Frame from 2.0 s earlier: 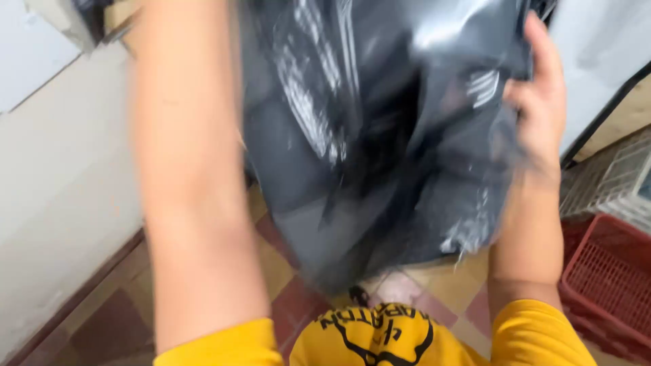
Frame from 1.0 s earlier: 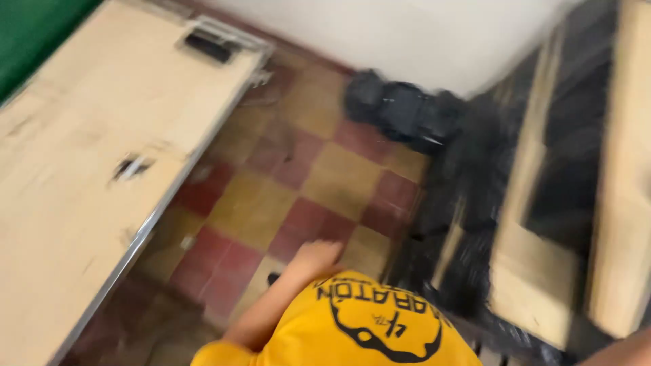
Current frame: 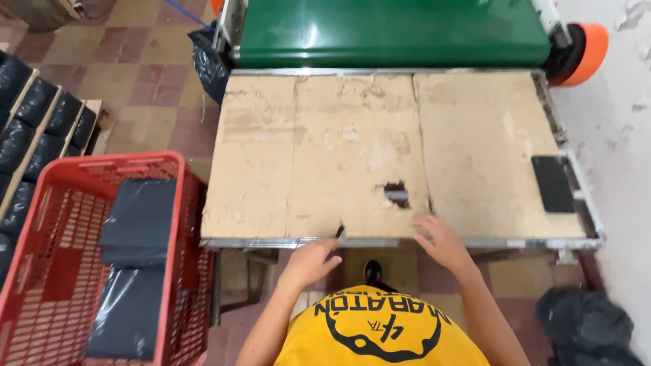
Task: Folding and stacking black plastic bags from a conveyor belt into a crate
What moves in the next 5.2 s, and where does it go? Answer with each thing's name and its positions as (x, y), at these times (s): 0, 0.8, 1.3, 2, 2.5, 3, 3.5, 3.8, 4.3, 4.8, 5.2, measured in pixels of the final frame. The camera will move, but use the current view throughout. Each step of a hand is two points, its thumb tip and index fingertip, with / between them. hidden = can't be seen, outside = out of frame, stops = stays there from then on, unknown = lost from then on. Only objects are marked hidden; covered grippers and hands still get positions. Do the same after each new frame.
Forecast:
black plastic bag: hidden hidden hidden hidden (314, 35) (336, 53) (347, 123) (332, 131) (331, 139) (337, 156) (343, 174)
left hand: (340, 258)/(339, 245) (363, 176)/(350, 159) (352, 159)/(345, 150) (313, 92)/(315, 95) (303, 72)/(309, 85) (315, 129)/(310, 137) (332, 108)/(310, 127) (340, 125)/(331, 115) (340, 137)/(331, 129) (258, 124)/(282, 131) (299, 198)/(284, 179)
right hand: (417, 236)/(411, 224) (426, 184)/(430, 167) (423, 168)/(428, 162) (436, 102)/(430, 105) (440, 83)/(426, 95) (401, 170)/(416, 151) (404, 148)/(404, 145) (371, 106)/(376, 107) (367, 94)/(376, 75) (396, 153)/(391, 156) (406, 208)/(393, 189)

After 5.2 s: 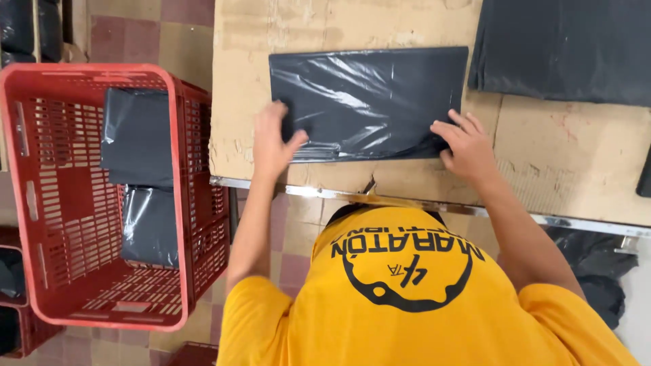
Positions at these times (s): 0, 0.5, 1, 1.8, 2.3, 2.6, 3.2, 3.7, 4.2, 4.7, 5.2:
black plastic bag: (366, 105) (368, 94) (344, 100) (339, 86) stops
black plastic bag: (565, 46) (565, 46) outside outside outside outside outside outside (629, 38) (642, 40) (634, 48)
left hand: (307, 134)/(287, 107) (351, 150)/(342, 147) (295, 81)/(284, 84) (511, 81)/(502, 36) (562, 169)/(544, 162) (570, 43)/(552, 47) outside outside (464, 7)/(458, 24) (488, 118)/(481, 102) (484, 140)/(476, 140)
right hand: (444, 150)/(433, 126) (356, 164)/(350, 153) (536, 77)/(537, 72) outside outside outside outside outside outside (614, 123)/(610, 99) (503, 148)/(513, 115)

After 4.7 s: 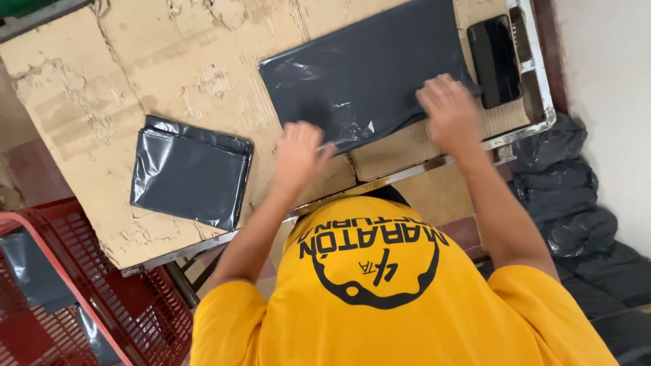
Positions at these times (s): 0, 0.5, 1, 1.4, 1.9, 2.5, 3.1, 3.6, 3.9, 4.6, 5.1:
black plastic bag: (191, 173) (191, 173) (191, 173) (191, 173) (191, 173) (191, 173) (65, 201) outside outside (77, 213) (97, 224)
black plastic bag: (366, 76) (372, 75) (413, 92) (415, 91) (322, 112) (185, 141) (56, 205) outside outside (71, 215) (88, 225)
left hand: (327, 142)/(314, 131) (339, 157)/(333, 160) (367, 65)/(356, 75) (383, 62)/(373, 55) (256, 118)/(247, 120) (144, 122)/(132, 123) (13, 209)/outside (86, 257)/(91, 256) (99, 235)/(106, 237) (104, 235)/(101, 235) (75, 215)/(44, 221)
right hand: (432, 110)/(419, 91) (361, 157)/(351, 129) (447, 126)/(431, 126) (440, 119)/(435, 118) (388, 108)/(390, 84) (232, 144)/(232, 129) (113, 170)/(90, 150) outside outside (71, 195)/(64, 184) (138, 245)/(132, 219)

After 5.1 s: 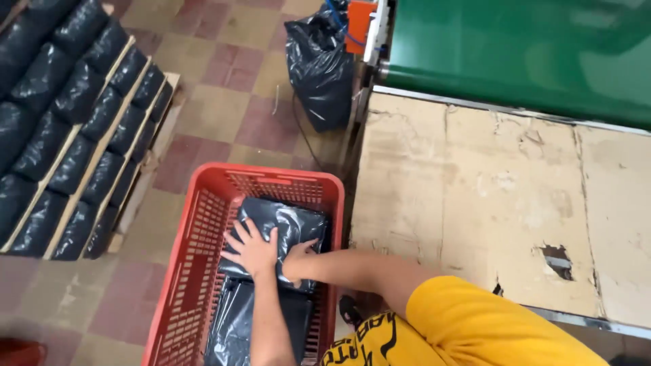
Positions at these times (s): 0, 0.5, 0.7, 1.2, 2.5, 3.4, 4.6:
black plastic bag: (277, 240) (260, 251) stops
black plastic bag: hidden hidden hidden outside (525, 178) (456, 222) (475, 261)
left hand: (274, 226)/(246, 216) (332, 202)/(316, 193) (430, 186)/(426, 180) (453, 132)/(451, 134) (468, 270)/(457, 280) (473, 247)/(460, 221) (383, 213)/(387, 214)
right hand: (293, 284)/(300, 257) (412, 237)/(407, 234) (538, 200)/(536, 201) (571, 175)/(561, 176) (570, 260)/(610, 242) (494, 205)/(498, 207) (524, 299)/(520, 294)

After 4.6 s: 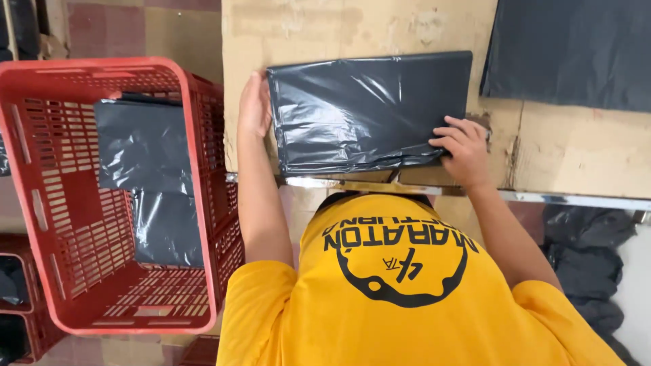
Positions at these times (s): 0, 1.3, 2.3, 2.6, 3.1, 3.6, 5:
black plastic bag: (368, 112) (335, 104) (362, 124) stops
black plastic bag: (570, 51) (623, 19) outside outside outside (577, 27) (629, 88)
left hand: (252, 70)/(268, 68) (293, 85)/(277, 72) (493, 89)/(494, 67) (510, 126)/(524, 121) outside/(633, 114) outside (477, 154)/(470, 133)
right hand: (441, 145)/(433, 141) (550, 80)/(557, 75) outside outside outside outside (614, 159)/(618, 129)

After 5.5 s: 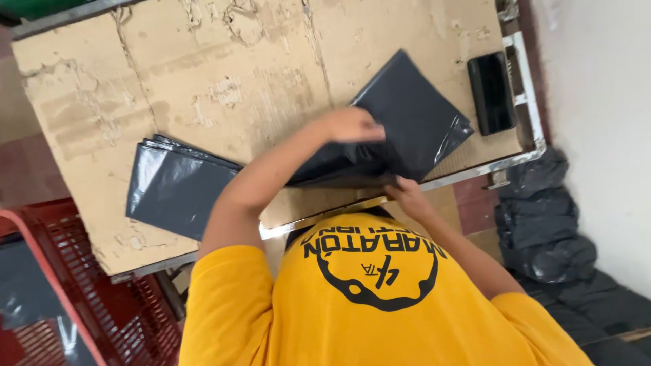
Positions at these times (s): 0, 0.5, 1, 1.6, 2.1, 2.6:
black plastic bag: (181, 188) (181, 188) (181, 188) (181, 188) (131, 212) (23, 287)
black plastic bag: (397, 127) (426, 115) (364, 127) (193, 158) (137, 203) (31, 276)
left hand: (387, 133)/(370, 138) (390, 90)/(373, 77) (287, 148)/(289, 134) (155, 137)/(134, 131) (89, 221)/(57, 212) outside
right hand: (386, 186)/(385, 184) (448, 150)/(433, 150) (375, 122)/(379, 93) (233, 174)/(237, 155) (180, 183)/(170, 165) (31, 264)/(12, 242)

